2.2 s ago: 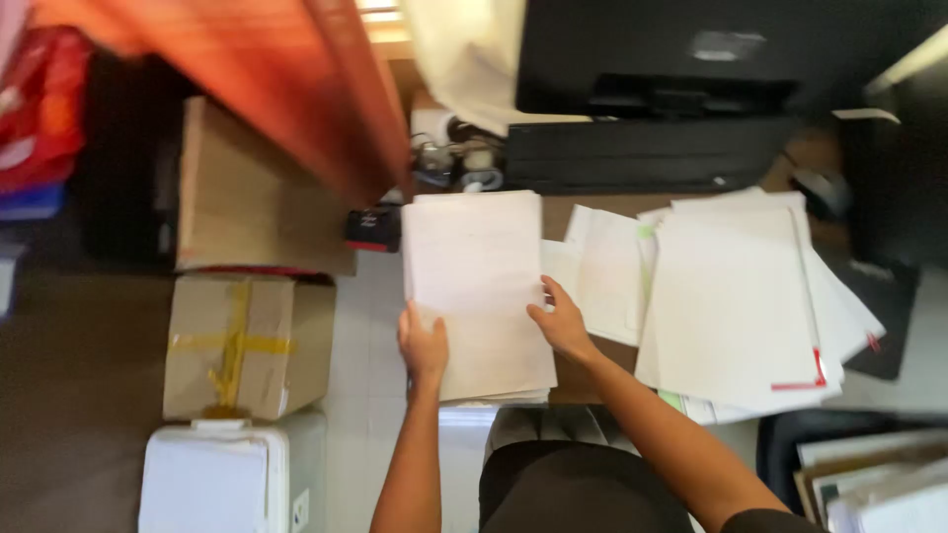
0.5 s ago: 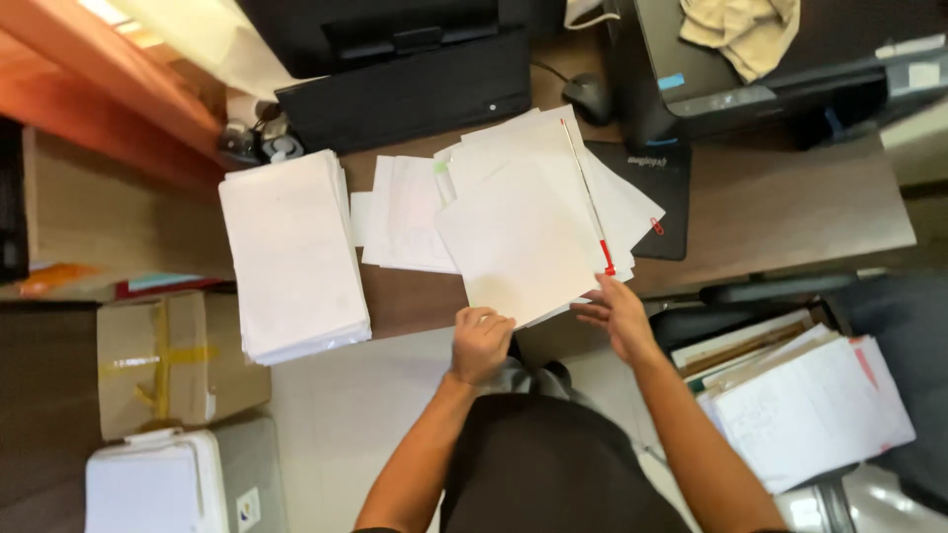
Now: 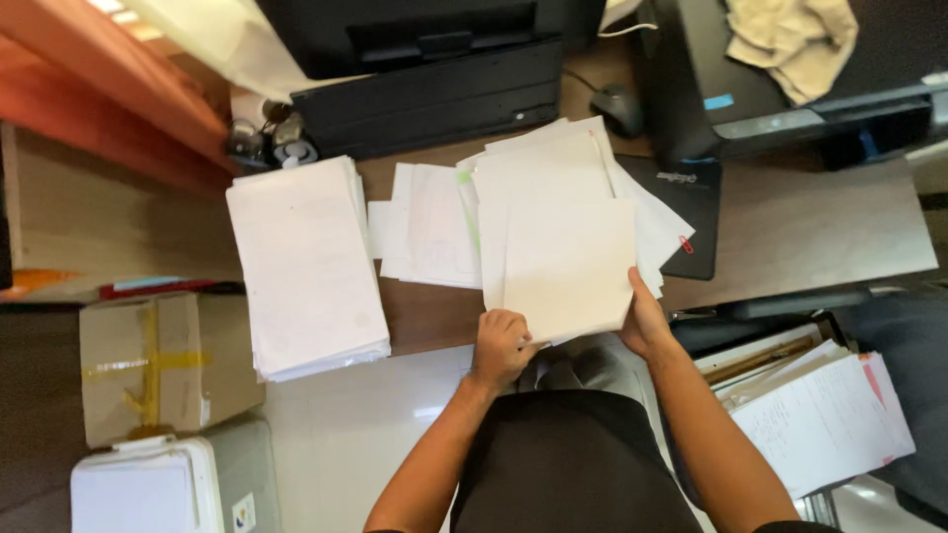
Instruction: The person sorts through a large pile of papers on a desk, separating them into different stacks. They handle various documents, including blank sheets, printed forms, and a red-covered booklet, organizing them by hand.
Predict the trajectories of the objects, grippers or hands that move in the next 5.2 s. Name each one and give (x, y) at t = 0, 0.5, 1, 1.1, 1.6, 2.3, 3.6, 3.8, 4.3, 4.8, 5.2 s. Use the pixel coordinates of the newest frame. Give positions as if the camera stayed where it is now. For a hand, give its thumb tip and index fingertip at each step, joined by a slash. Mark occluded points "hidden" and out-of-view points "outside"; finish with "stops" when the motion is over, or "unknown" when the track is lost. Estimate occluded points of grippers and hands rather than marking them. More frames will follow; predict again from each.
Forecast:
white sheets with small coloured marks: (566, 266) (543, 248) (545, 232) (548, 231) (518, 248) (546, 249) (554, 285) (539, 266) (549, 241) (544, 230) (571, 226)
left hand: (544, 341)/(525, 338) (484, 298)/(484, 285) (564, 304)/(563, 303) (563, 310)/(564, 308) (492, 321)/(481, 312) (595, 323)/(596, 300) (460, 251)/(443, 219) (445, 245)/(443, 215) (425, 252)/(429, 248) (419, 242)/(432, 224) (522, 237)/(473, 199)
right hand: (630, 268)/(603, 271) (585, 260)/(574, 257) (626, 213)/(580, 227) (618, 217)/(583, 231) (595, 255)/(582, 248) (603, 228)/(596, 227) (609, 254)/(599, 255) (596, 254)/(594, 248) (600, 209)/(592, 192) (580, 213)/(573, 204) (607, 205)/(599, 196)

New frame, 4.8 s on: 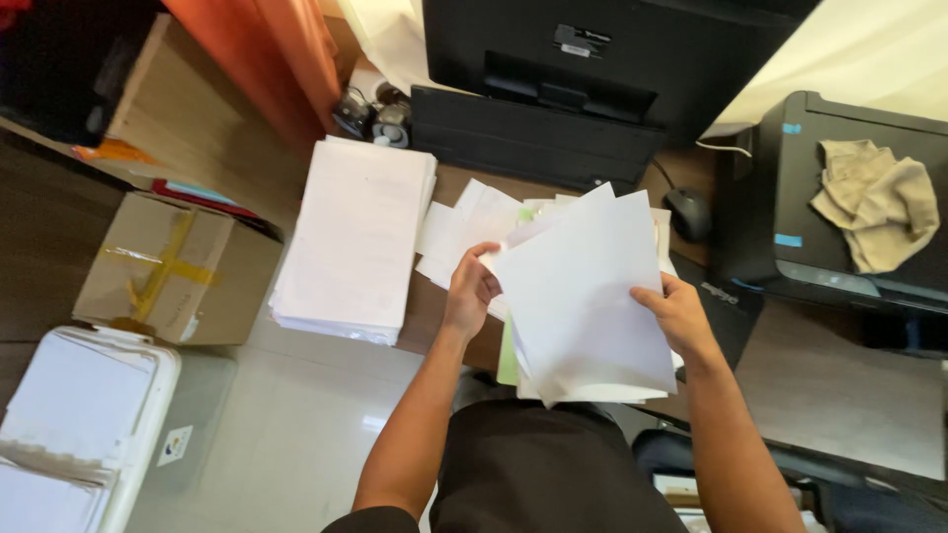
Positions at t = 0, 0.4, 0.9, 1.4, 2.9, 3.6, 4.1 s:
white sheets with small coloured marks: (590, 293) (630, 301) (639, 317) (652, 319) (551, 298) (563, 294) (573, 307)
left hand: (477, 260)/(495, 249) (573, 292)/(542, 241) (556, 290)/(538, 270) (563, 305)/(553, 295) (515, 277)/(512, 274) (506, 256)/(497, 252) (522, 321)/(516, 307)
right hand: (632, 290)/(628, 280) (661, 293)/(655, 282) (683, 317)/(672, 304) (697, 302)/(686, 289) (636, 283)/(688, 250) (620, 304)/(623, 301) (617, 312)/(611, 317)

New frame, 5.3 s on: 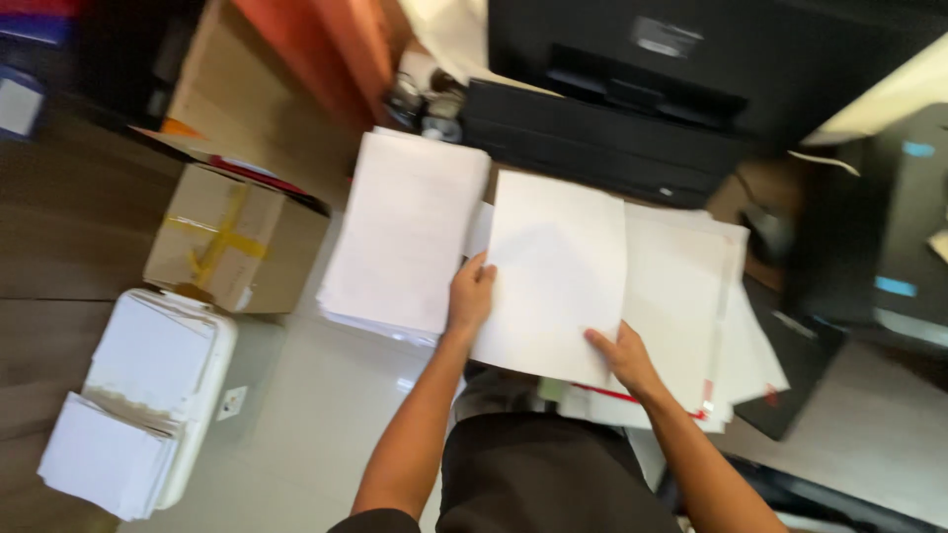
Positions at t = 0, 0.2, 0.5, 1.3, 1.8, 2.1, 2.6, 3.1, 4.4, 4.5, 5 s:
white sheets with small coloured marks: (551, 278) (452, 247) (404, 234) (405, 206) stops
white sheets with colourful printed picture: (674, 303) (674, 303) (674, 303) (674, 303) (674, 303) (663, 276) (687, 277) (735, 245) (802, 246) (801, 242) (720, 256)
left hand: (491, 267)/(490, 252) (398, 233)/(399, 215) (354, 226)/(350, 209) (507, 288)/(515, 276) (565, 347)/(603, 333) (574, 345)/(580, 342) (620, 332)/(619, 313) (577, 343)/(546, 317) (592, 341)/(550, 304) (590, 342)/(548, 309) (602, 315)/(591, 317)
right hand: (587, 330)/(588, 322) (510, 287)/(517, 283) (462, 272)/(475, 256) (528, 329)/(534, 319) (665, 348)/(677, 334) (623, 376)/(629, 338) (654, 343)/(650, 336) (767, 305)/(775, 297) (805, 298)/(830, 266) (803, 301)/(860, 269) (727, 329)/(719, 319)

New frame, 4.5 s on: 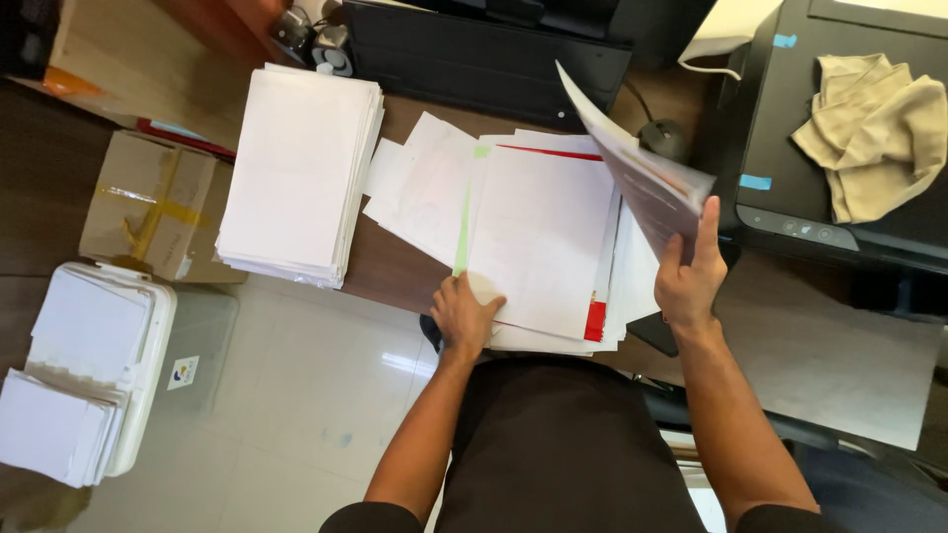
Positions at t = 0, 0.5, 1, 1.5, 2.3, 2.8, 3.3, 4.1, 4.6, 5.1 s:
white sheets with colourful printed picture: (643, 170) (580, 194) (556, 208) (555, 214) (552, 222) (545, 242) (544, 261) (308, 182) (298, 179) (298, 179)
left hand: (503, 300)/(461, 271) (504, 271)/(497, 275) (526, 262)/(545, 271) (506, 282)/(499, 278) (482, 272)/(475, 257) (500, 264)/(503, 244) (473, 281)/(472, 260) (269, 202)/(245, 178) (311, 208)/(305, 191) (465, 272)/(452, 260)
right hand: (676, 236)/(715, 197) (617, 272)/(606, 263) (597, 268)/(590, 257) (541, 290)/(550, 263) (559, 296)/(562, 290) (586, 298)/(597, 278) (584, 284)/(583, 272) (351, 204)/(371, 187) (442, 241)/(458, 219) (507, 288)/(531, 270)

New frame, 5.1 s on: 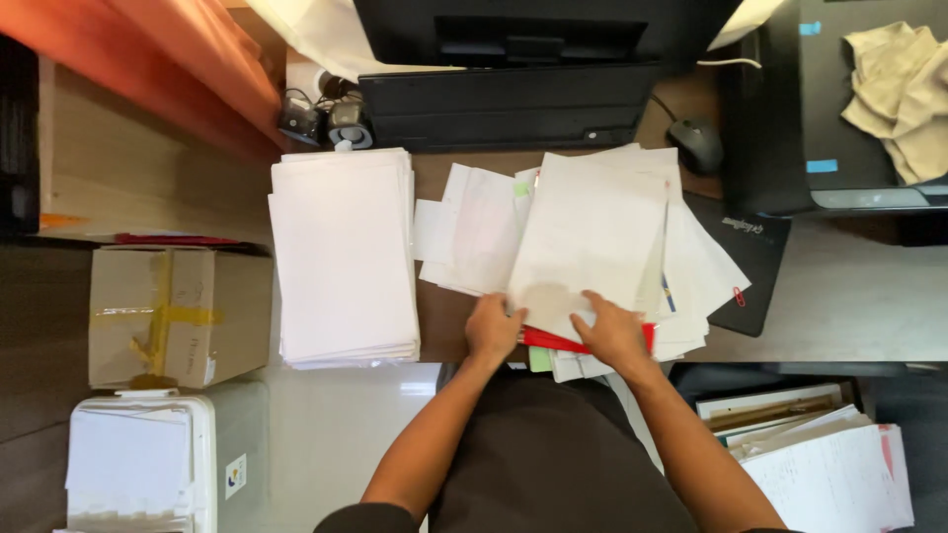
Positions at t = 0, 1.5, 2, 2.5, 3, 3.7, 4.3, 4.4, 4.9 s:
creased handwritten white sheets: (590, 249) (612, 280) (624, 282) (611, 267) (630, 249) (617, 251) (607, 257) (616, 258) (660, 253)
red and white photo paper pack: (591, 266) (598, 292) stops
left hand: (524, 309)/(505, 301) (650, 335)/(657, 318) (568, 230)/(556, 225) (664, 357)/(655, 288) (633, 318)/(630, 310) (560, 326)/(565, 296) (501, 293)/(492, 289) (515, 293)/(506, 289) (610, 306)/(607, 298)
right hand: (574, 316)/(590, 291) (679, 271)/(641, 282) (658, 304)/(649, 308) (651, 278)/(632, 287) (672, 269)/(651, 272) (673, 291)/(699, 247) (648, 304)/(651, 277) (637, 311)/(636, 285) (624, 327)/(616, 312)

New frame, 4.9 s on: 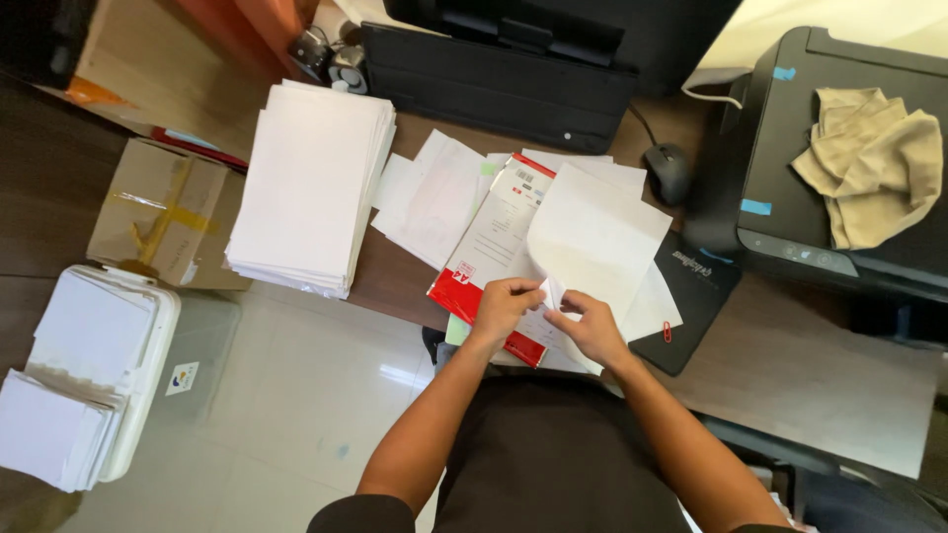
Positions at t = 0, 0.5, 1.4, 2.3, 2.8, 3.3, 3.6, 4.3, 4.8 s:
creased handwritten white sheets: (595, 252) (591, 261) (594, 258) (454, 227) (319, 216) (312, 214) (305, 194) stops
red and white photo paper pack: (507, 255) (507, 255) (507, 255) (507, 255) (507, 255) (507, 255) (507, 255) (519, 268) (528, 262)
left hand: (542, 293)/(544, 287) (528, 281)/(526, 282) (522, 301)/(518, 256) (413, 254)/(424, 241) (278, 226)/(263, 205) (296, 213)/(275, 191) (297, 211)/(278, 188) (475, 308)/(459, 297) (461, 277)/(468, 266)
right hand: (546, 314)/(547, 301) (640, 270)/(633, 277) (641, 277)/(664, 269) (512, 242)/(505, 216) (379, 233)/(382, 220) (346, 219)/(370, 213) (404, 245)/(427, 227) (580, 308)/(594, 293) (600, 298)/(638, 268)

